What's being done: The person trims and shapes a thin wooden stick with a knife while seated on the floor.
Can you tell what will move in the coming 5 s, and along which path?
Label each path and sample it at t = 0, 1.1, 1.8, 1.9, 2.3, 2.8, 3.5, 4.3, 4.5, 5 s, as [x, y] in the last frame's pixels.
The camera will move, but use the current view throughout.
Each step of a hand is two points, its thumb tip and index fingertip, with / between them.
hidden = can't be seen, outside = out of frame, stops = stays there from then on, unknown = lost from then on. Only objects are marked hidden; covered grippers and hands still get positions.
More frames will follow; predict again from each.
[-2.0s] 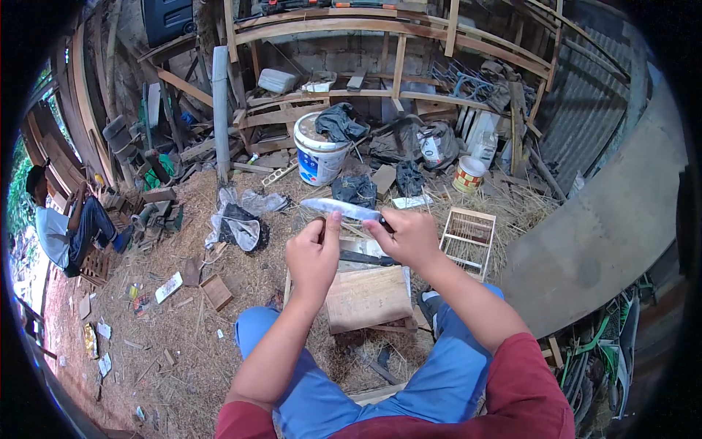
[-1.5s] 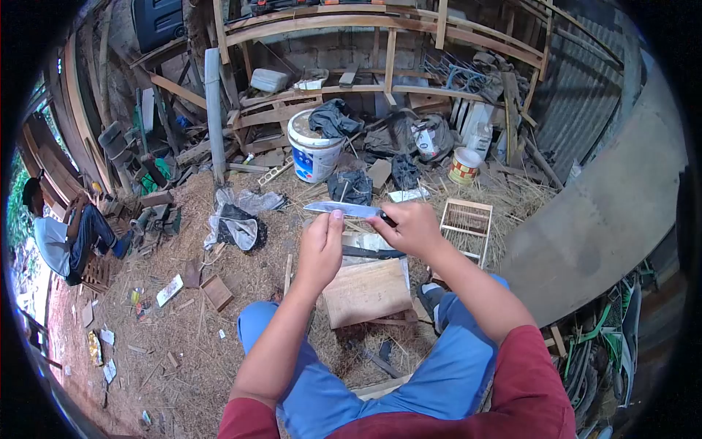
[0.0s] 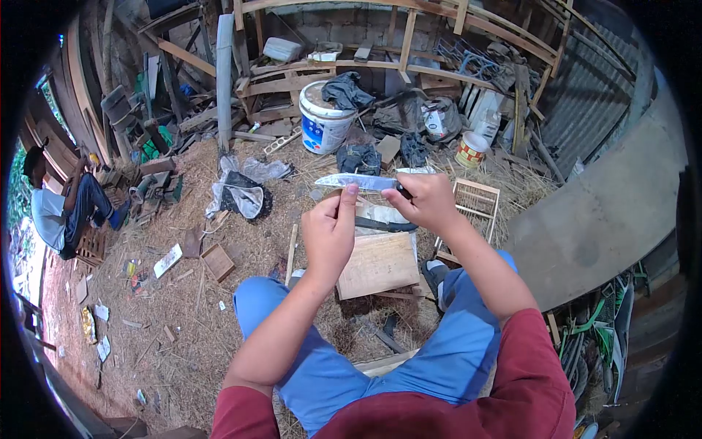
small knife with black handle: [367, 182] [393, 188] [403, 178] [403, 176] [398, 183] [403, 178] [419, 159] [407, 184] [409, 186] [416, 187]
left hand: [351, 188]/[351, 218] [388, 192]/[388, 200] [396, 179]/[395, 203] [395, 176]/[394, 201] [394, 183]/[396, 202] [392, 180]/[387, 203] [392, 177]/[395, 186] [402, 186]/[406, 194] [404, 191]/[406, 201] [405, 191]/[401, 209]
right hand: [382, 194]/[409, 195] [411, 199]/[428, 201] [418, 191]/[443, 194] [418, 189]/[443, 192] [414, 195]/[435, 197] [418, 193]/[442, 196] [434, 174]/[439, 189] [423, 196]/[441, 200] [426, 198]/[445, 200] [432, 200]/[454, 199]

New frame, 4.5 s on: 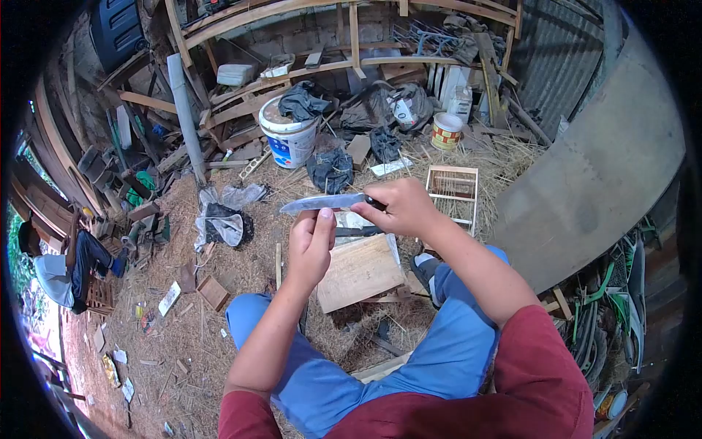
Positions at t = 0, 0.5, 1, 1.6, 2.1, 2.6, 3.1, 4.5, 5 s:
small knife with black handle: [337, 201] [340, 201] [363, 162] [362, 150] [379, 135] [390, 130] [370, 145] [332, 202] [330, 205]
thin wooden stick: [326, 191] [329, 192] [342, 259] [346, 257] [348, 244] [350, 240] [344, 248] [328, 206] [326, 206]
left hand: [326, 209]/[334, 217] [326, 209]/[330, 227] [340, 206]/[346, 214] [353, 214]/[359, 224] [348, 213]/[361, 220] [362, 220]/[364, 223] [354, 213]/[363, 220] [328, 208]/[333, 229] [325, 210]/[333, 229]
right hand: [356, 209]/[382, 206] [360, 211]/[389, 203] [374, 176]/[384, 191] [361, 192]/[362, 195] [370, 180]/[371, 180] [377, 171]/[381, 172] [363, 188]/[366, 190] [351, 214]/[378, 208] [349, 216]/[374, 210]

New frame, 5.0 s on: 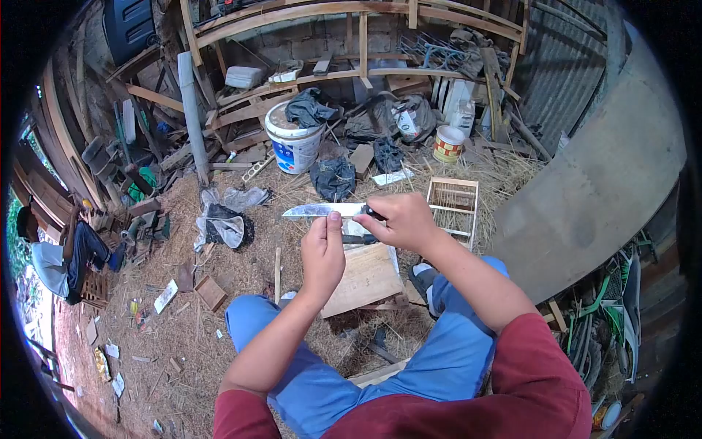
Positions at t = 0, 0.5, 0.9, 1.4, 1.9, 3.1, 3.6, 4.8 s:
small knife with black handle: [339, 210] [347, 195] [356, 185] [372, 157] [340, 214] stops
thin wooden stick: [335, 211] [334, 206] [341, 205] [361, 213] [345, 204] stops
left hand: [334, 214]/[340, 234] [336, 212]/[343, 216] [341, 213]/[351, 217] [360, 222]/[365, 228] [343, 217]/[347, 230] [347, 216]/[349, 233] [344, 216]/[342, 235] [341, 218]/[345, 230]
right hand: [357, 221]/[380, 217] [364, 211]/[385, 211] [368, 199]/[374, 208] [369, 193]/[370, 196] [362, 221]/[380, 221] stops

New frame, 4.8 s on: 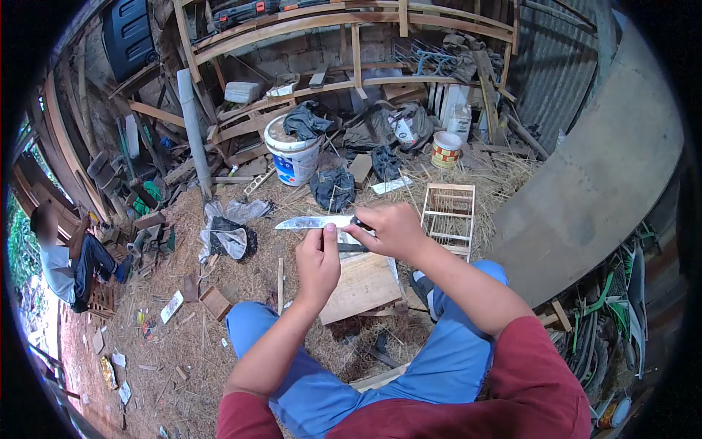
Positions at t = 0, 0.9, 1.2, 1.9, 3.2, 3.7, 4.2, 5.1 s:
small knife with black handle: [328, 223] [328, 221] [329, 219] [344, 186] [360, 299] [355, 302] [355, 301] [345, 309]
thin wooden stick: [330, 209] [330, 206] [327, 207] [331, 214] [332, 311] stops
left hand: [329, 225]/[334, 237] [330, 226]/[329, 247] [329, 225]/[332, 241] [324, 223]/[328, 243] [318, 318]/[317, 318] [320, 316]/[318, 319] [321, 319]/[320, 322] [323, 319]/[321, 325]
right hand: [349, 229]/[371, 225] [346, 230]/[373, 224] [348, 227]/[372, 223] [354, 206]/[369, 215] [366, 308]/[365, 318] [359, 313]/[364, 321] [357, 310]/[361, 319] [348, 318]/[354, 327]

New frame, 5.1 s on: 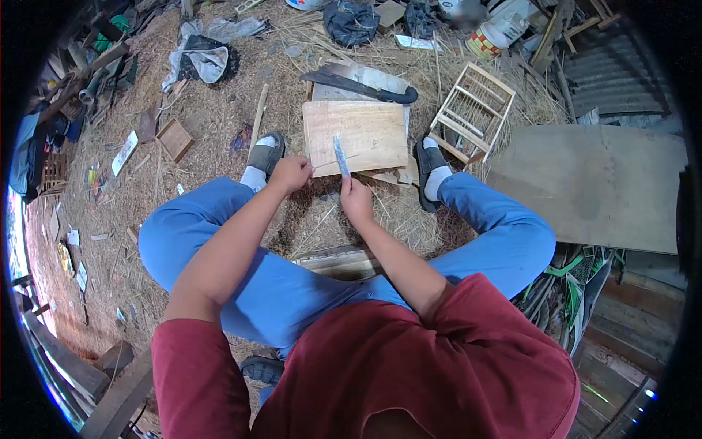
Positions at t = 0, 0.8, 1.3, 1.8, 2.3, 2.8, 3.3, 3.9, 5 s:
small knife with black handle: [342, 162] [351, 156] [343, 159] [358, 155] [338, 165] [332, 166] [346, 160] [334, 163] [344, 160]
right hand: [345, 175]/[347, 186] [354, 169]/[353, 182] [348, 173]/[347, 187] [360, 169]/[358, 184] [347, 174]/[347, 189] [339, 179]/[341, 192] [352, 173]/[352, 185] [342, 178]/[345, 191] [351, 173]/[352, 187]

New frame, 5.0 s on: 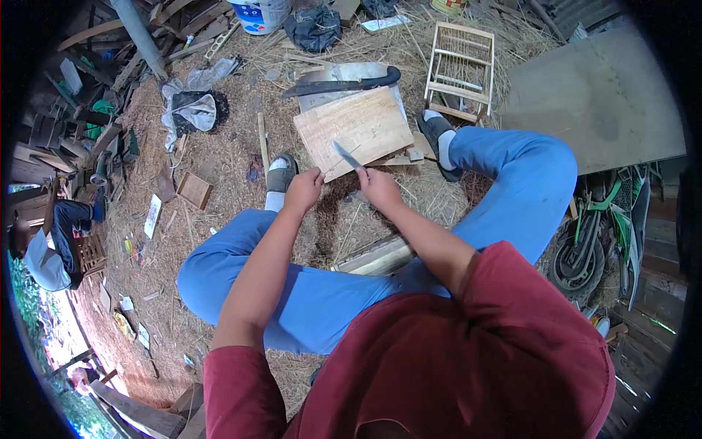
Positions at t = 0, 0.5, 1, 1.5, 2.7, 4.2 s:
small knife with black handle: [349, 158] [345, 162] [335, 169] [362, 148] stops
right hand: [359, 168]/[366, 181] [355, 172]/[358, 186] [344, 181]/[350, 192] [368, 161]/[373, 174] [365, 166]/[370, 180] [364, 165]/[366, 178]

